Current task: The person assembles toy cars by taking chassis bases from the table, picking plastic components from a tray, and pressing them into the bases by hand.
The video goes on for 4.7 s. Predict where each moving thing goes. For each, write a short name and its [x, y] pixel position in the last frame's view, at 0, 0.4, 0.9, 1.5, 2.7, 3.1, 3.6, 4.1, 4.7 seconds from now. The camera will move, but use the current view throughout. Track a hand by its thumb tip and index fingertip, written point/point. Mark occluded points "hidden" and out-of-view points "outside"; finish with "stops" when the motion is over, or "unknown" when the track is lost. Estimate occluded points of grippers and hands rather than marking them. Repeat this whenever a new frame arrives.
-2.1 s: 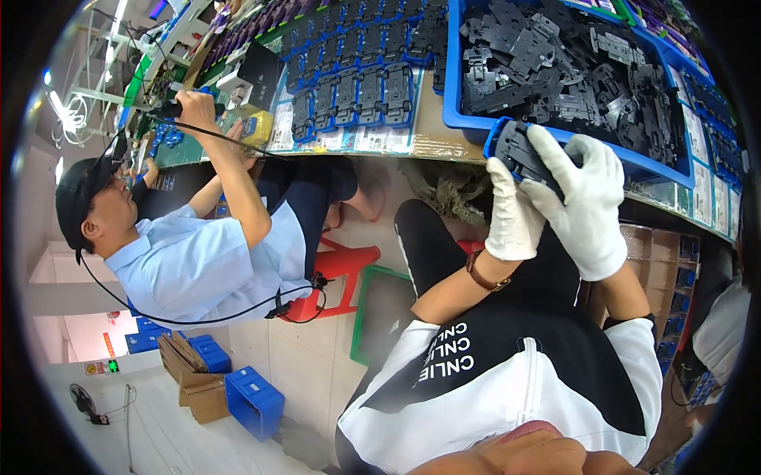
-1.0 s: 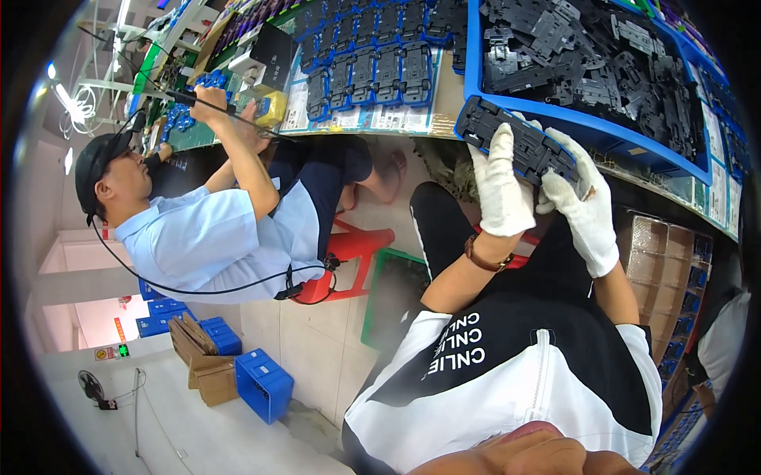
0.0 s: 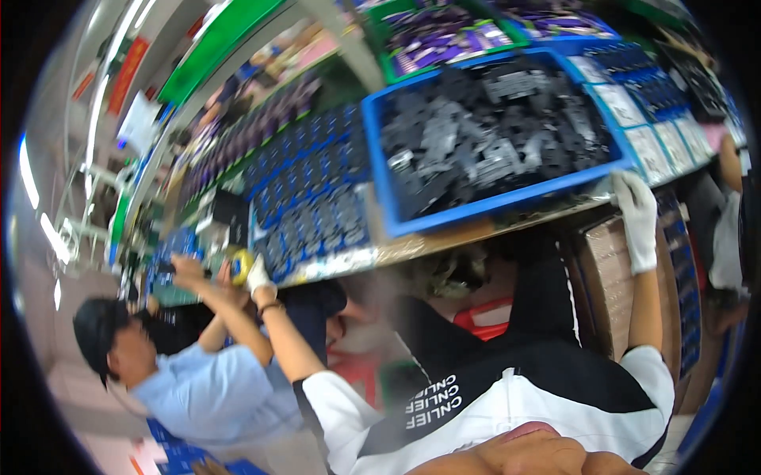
blue toy car body: hidden [641, 98] [623, 90] [459, 232] [458, 253] [448, 249] [450, 257] [424, 263] [238, 222]
black plastic chassis plate: hidden hidden hidden hidden hidden [449, 247] [449, 258] [423, 265] [237, 221]
left hand: [258, 255]/[257, 253] [231, 270]/[231, 261] [470, 216]/[460, 180] [432, 235]/[433, 209] [405, 271]/[435, 223] [437, 262]/[448, 220] [438, 257]/[416, 234] [426, 268]/[394, 250] [240, 223]/[232, 227]
right hand: [619, 183]/[615, 175] [645, 114]/[651, 105] [641, 118]/[643, 113] [519, 83]/[508, 50] [494, 102]/[471, 71] [469, 260]/[441, 242] [489, 269]/[477, 231] [465, 279]/[455, 240] [618, 221]/[611, 207]

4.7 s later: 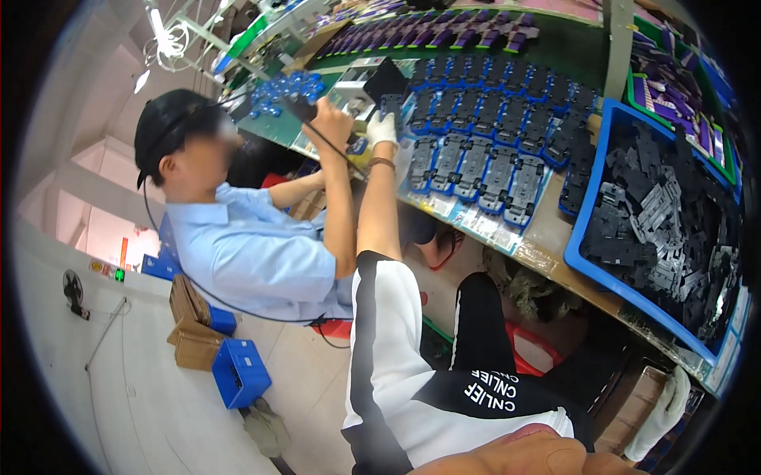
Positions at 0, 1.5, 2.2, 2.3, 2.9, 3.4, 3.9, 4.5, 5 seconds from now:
blue toy car body: hidden [650, 316] [581, 328] [578, 328] [577, 324] [570, 307] [559, 319] [548, 323] [519, 296]
black plastic chassis plate: hidden hidden hidden hidden [583, 319] [571, 306] [557, 320] [548, 323] [518, 296]
left hand: [392, 112]/[379, 110] [632, 305]/[632, 264] [556, 297]/[574, 267] [552, 296]/[573, 269] [550, 330]/[585, 271] [580, 291]/[571, 264] [566, 307]/[560, 274] [552, 318]/[549, 278] [504, 277]/[495, 256]
right hand: [674, 384]/[680, 369] [658, 353]/[668, 333] [663, 195]/[649, 174] [664, 197]/[650, 177] [612, 314]/[600, 289] [603, 300]/[609, 272] [591, 329]/[592, 294] [591, 331]/[588, 304] [555, 337]/[574, 300]

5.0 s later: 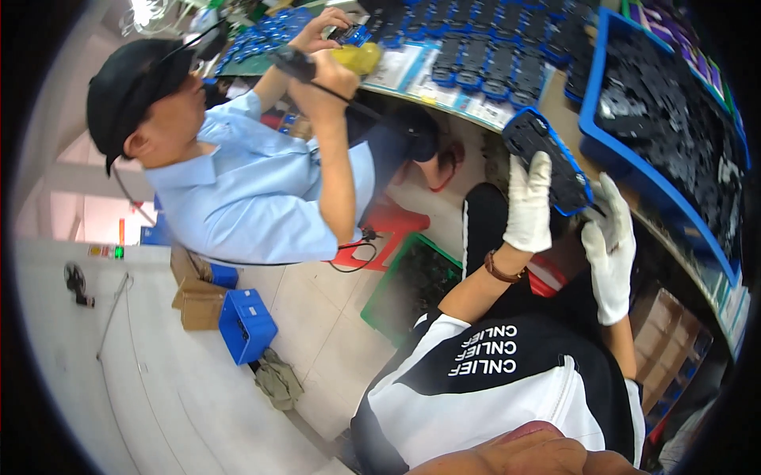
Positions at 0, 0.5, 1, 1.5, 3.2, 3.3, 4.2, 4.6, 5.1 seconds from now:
blue toy car body: [548, 162] [403, 61] hidden hidden [423, 58] stops
black plastic chassis plate: [547, 162] [403, 60] hidden hidden [423, 55] stops
blue toy car body: hidden hidden hidden hidden [619, 217] [619, 219] [617, 193] [612, 201] [515, 138]
black plastic chassis plate: hidden hidden hidden hidden hidden hidden [615, 194] [609, 202] [509, 138]
left hand: [524, 157]/[510, 141] [379, 80]/[375, 59] [389, 56]/[386, 51] [607, 158]/[612, 130] [590, 195]/[608, 175] [590, 195]/[609, 175] [621, 196]/[622, 173] [606, 189]/[600, 156] [507, 135]/[487, 114]
right hand: [588, 221]/[602, 182] [684, 274]/[688, 264] unknown

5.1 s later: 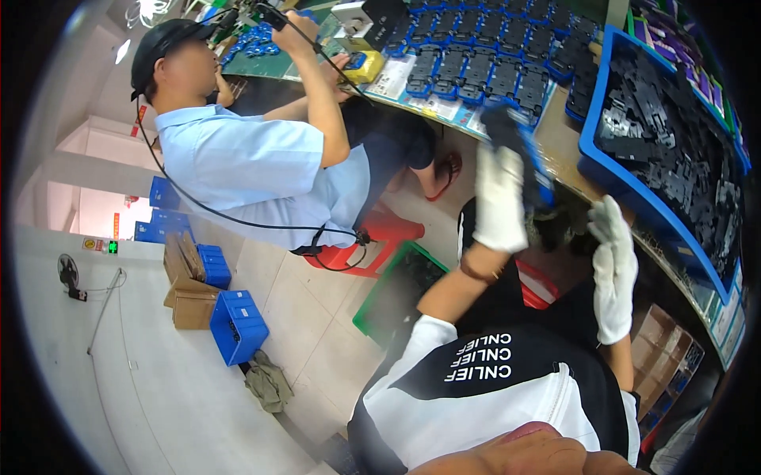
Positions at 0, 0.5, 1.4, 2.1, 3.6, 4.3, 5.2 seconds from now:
blue toy car body: hidden hidden hidden [659, 238] [620, 229] [596, 223] [561, 157]
black plastic chassis plate: hidden hidden hidden hidden [620, 229] [595, 222] [562, 155]
left hand: [511, 151]/[492, 129] [377, 90]/[385, 71] [631, 195]/[630, 162] [655, 235]/[657, 195] [621, 219]/[612, 183] [594, 210]/[583, 184] [549, 171]/[542, 155]
right hand: [603, 243]/[609, 206] [706, 314]/[711, 303] unknown

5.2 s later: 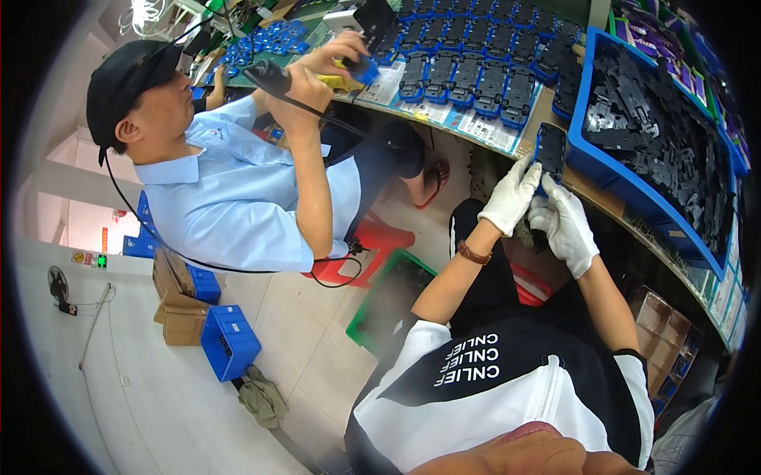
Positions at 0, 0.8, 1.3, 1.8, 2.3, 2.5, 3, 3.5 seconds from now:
blue toy car body: [414, 77] [406, 79] [388, 78] stops
black plastic chassis plate: [414, 75] [406, 77] [388, 76] stops
blue toy car body: [549, 154] [532, 124] [513, 95] [516, 100] stops
black plastic chassis plate: [551, 152] [532, 121] [513, 92] [516, 98] stops
blue toy car with black underside: [517, 97] [517, 97] [485, 85] stops
blue toy car with black underside: [490, 89] [490, 89] [459, 79] stops
blue toy car with black underside: [465, 82] [459, 82] [436, 76] stops
blue toy car with black underside: [439, 77] [434, 77] [413, 74] stops
left hand: [538, 168]/[531, 154] [447, 87]/[432, 74] [423, 87]/[411, 76] [508, 236]/[541, 230] [520, 214]/[545, 220] [511, 219]/[537, 230] [450, 190]/[492, 189] [383, 123]/[447, 104]
right hand: [550, 178]/[540, 184] [525, 137]/[523, 157] [507, 103]/[506, 117] [543, 236]/[529, 238] [536, 245]/[533, 245] [535, 242]/[520, 258] [502, 221]/[482, 241] [495, 160]/[467, 183]

